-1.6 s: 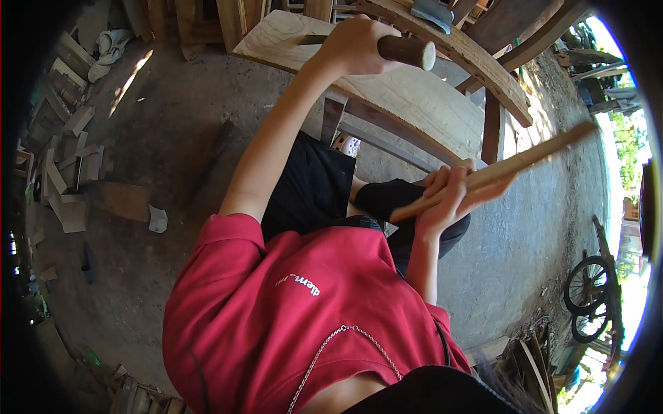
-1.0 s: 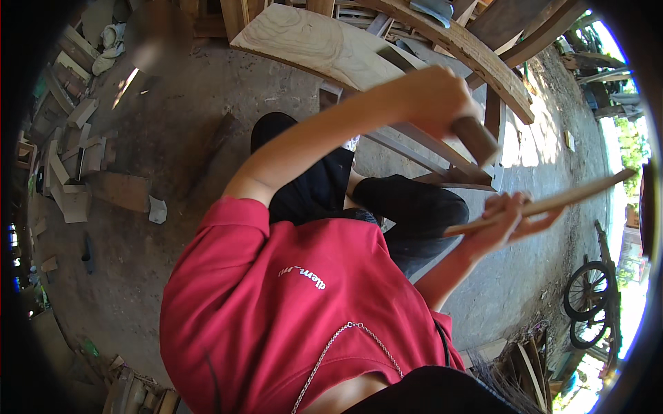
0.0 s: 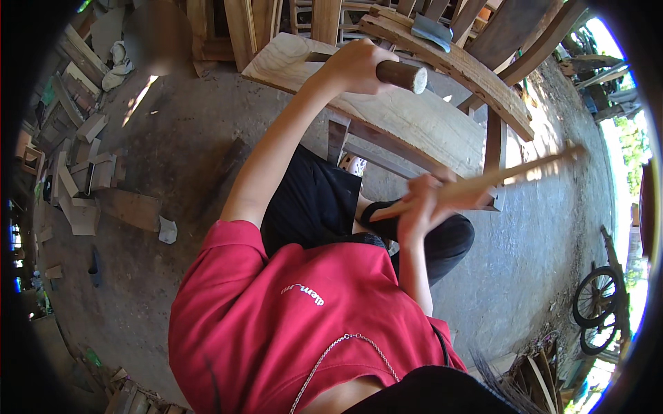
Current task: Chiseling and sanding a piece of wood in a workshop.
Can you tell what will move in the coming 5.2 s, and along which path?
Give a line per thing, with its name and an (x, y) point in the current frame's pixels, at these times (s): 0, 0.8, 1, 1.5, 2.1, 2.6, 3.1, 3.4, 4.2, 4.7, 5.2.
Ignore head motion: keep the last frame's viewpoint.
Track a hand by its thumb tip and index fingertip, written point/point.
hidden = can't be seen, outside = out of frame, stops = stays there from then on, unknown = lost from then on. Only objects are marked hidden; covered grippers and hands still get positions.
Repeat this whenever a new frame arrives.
wooden-handled chisel: (377, 70) (304, 39) (310, 33) (476, 186) (446, 135) (421, 113) (386, 100) (365, 94) (299, 68) (469, 204) (469, 161)
flat wooden striking stick: (479, 184) (355, 114) (461, 138) (538, 299) (479, 230) (516, 240) (441, 157) (427, 206) (360, 137) (546, 299) (538, 292)
left hand: (387, 80)/(392, 70) (322, 45)/(320, 34) (348, 45)/(345, 29) (479, 208)/(485, 199) (461, 149)/(463, 140) (438, 124)/(441, 118) (406, 108)/(409, 96) (382, 103)/(388, 85) (311, 77)/(315, 56) (468, 225)/(476, 217) (481, 183)/(480, 174)
right hand: (417, 175)/(442, 154) (342, 150)/(378, 110) (414, 170)/(461, 148) (531, 277)/(547, 294) (463, 231)/(500, 220) (469, 217)/(513, 218) (412, 201)/(457, 172) (413, 197)/(451, 181) (353, 188)/(383, 144) (529, 288)/(542, 283) (505, 277)/(525, 275)

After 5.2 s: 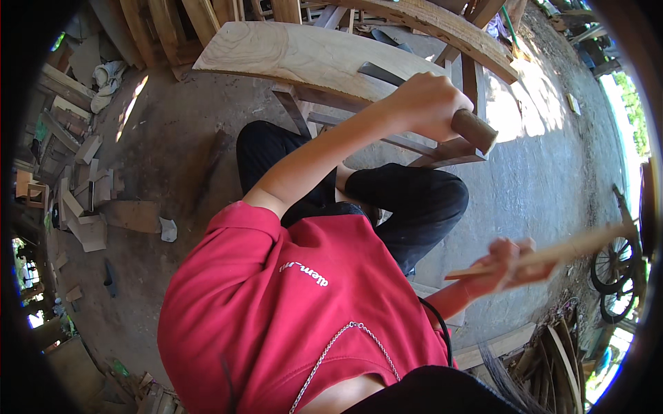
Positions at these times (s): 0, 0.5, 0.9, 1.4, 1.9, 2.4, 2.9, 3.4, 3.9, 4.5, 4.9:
wooden-handled chisel: (437, 108) (396, 68) (372, 44) (356, 42) (304, 33) (282, 22) (270, 21) (389, 69) (415, 65) (358, 39) (324, 34)
flat wooden striking stick: (541, 256) (520, 265) (515, 229) (408, 103) (386, 72) (405, 68) (320, 70) (470, 193) (460, 187) (404, 156) (377, 83)
left hand: (455, 131)/(453, 121) (418, 83)/(423, 67) (398, 64)/(400, 41) (374, 55)/(377, 39) (327, 43)/(328, 27) (303, 30)/(301, 19) (288, 25)/(287, 16) (399, 91)/(406, 83) (440, 80)/(429, 72) (380, 50)/(372, 44) (352, 42)/(341, 34)
right hand: (499, 239)/(524, 235) (490, 225)/(508, 231) (456, 195)/(480, 176) (404, 147)/(446, 119) (346, 127)/(393, 91) (337, 105)/(391, 71) (311, 111)/(334, 67) (472, 163)/(512, 158) (454, 165)/(498, 163) (403, 142)/(445, 116) (378, 127)/(422, 87)

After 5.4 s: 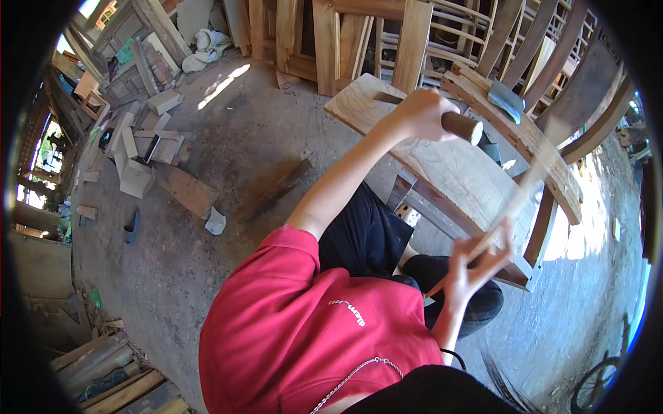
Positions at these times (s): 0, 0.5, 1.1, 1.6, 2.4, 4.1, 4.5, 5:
wooden-handled chisel: (435, 117) (426, 109) (484, 237) (483, 213) (431, 140) (291, 108) (299, 105) (326, 114)
flat wooden striking stick: (499, 223) (497, 230) (546, 351) (518, 362) (522, 292) (456, 352) (447, 351) (448, 353)
wide pale wooden board: (440, 160) (440, 160) (440, 160) (440, 160) (440, 160) (434, 144) (435, 138) (467, 151)
left hand: (455, 135)/(450, 126) (445, 123)/(439, 113) (478, 255)/(487, 246) (490, 235)/(493, 224) (453, 161)/(456, 142) (316, 86)/(309, 88) (327, 92)/(320, 85) (356, 103)/(352, 90)
right hand: (460, 241)/(503, 224) (448, 229)/(494, 211) (533, 336)/(554, 336) (491, 335)/(518, 333) (465, 274)/(517, 284) (452, 348)/(464, 357) (437, 359)/(452, 365) (431, 355)/(441, 355)

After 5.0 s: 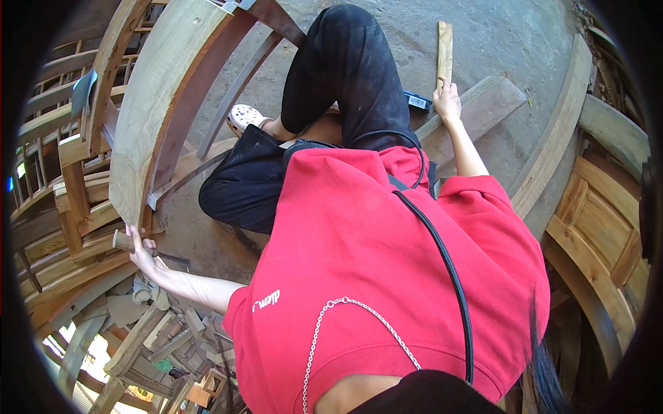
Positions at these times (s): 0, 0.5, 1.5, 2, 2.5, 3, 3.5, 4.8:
wooden-handled chisel: (145, 249) (154, 249) (159, 231) (181, 233) (268, 228) (269, 246) stops
wide pale wooden board: (150, 95) (167, 91) (168, 80) (166, 74) stops
blue-backed sandpaper sheet: (271, 294) (271, 294) (271, 294) (271, 294) (271, 294) (271, 294) (272, 291) (205, 312)
left hand: (132, 226)/(128, 223) (139, 230)/(138, 224) (143, 200)/(146, 194) (183, 214)/(187, 214) (274, 222)/(268, 223) (275, 245)/(265, 246) (271, 274)/(274, 277) (214, 320)/(213, 323)
right hand: (438, 91)/(442, 77) (416, 57)/(415, 45) (359, 35)/(350, 23) (357, 11)/outside (321, 23)/(314, 14) (333, 14)/(328, 11) (328, 15)/(322, 12) (330, 23)/(321, 14)

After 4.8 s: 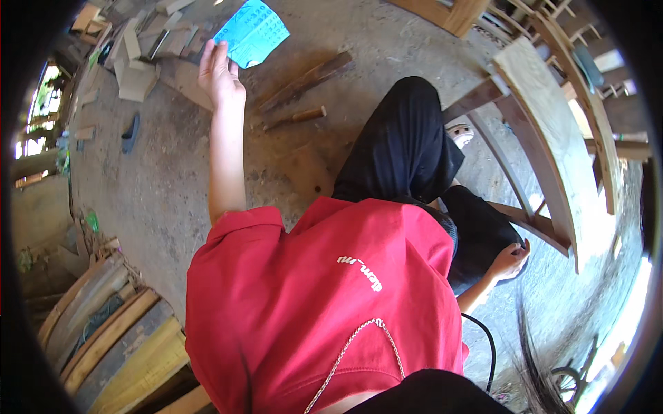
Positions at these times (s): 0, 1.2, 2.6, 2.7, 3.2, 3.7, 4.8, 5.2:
blue-backed sandpaper sheet: (252, 34) (541, 233) (538, 238) (536, 242) (535, 232) (594, 246) (587, 180) (598, 206)
left hand: (224, 43)/(216, 41) (499, 209)/(501, 191) (498, 202)/(506, 198) (502, 203)/(511, 201) (519, 201)/(530, 187) (478, 22)/(462, 2) (484, 64)/(481, 60) (480, 63)/(478, 62)
right hand: (520, 245)/(527, 240) (527, 243)/(546, 228) (523, 235)/(523, 214) (526, 245)/(525, 215) (513, 224)/(509, 221) (575, 248)/(583, 236) (564, 183)/(567, 173) (585, 210)/(583, 208)

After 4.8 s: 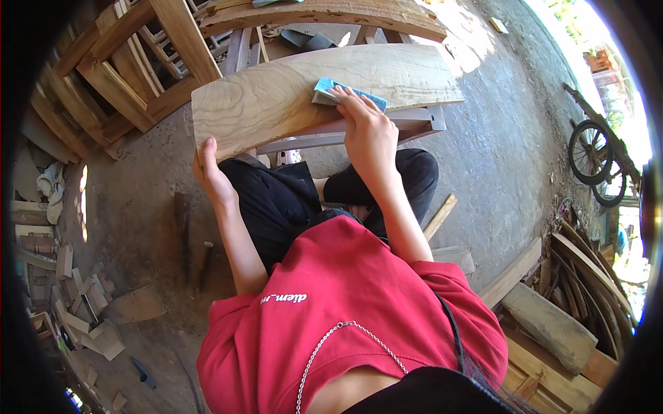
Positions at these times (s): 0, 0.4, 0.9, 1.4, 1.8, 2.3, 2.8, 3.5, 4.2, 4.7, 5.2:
blue-backed sandpaper sheet: (344, 96) (403, 73) (426, 67) (428, 58) (368, 62) (320, 63) (337, 61) (327, 65) (364, 70) (296, 100) (346, 71)
right hand: (355, 104)/(348, 94) (407, 81)/(405, 81) (424, 74)/(423, 72) (426, 63)/(423, 60) (378, 65)/(375, 62) (341, 73)/(334, 68) (357, 72)/(350, 65) (348, 76)/(339, 70) (376, 84)/(371, 80) (301, 107)/(293, 101) (370, 85)/(362, 76)

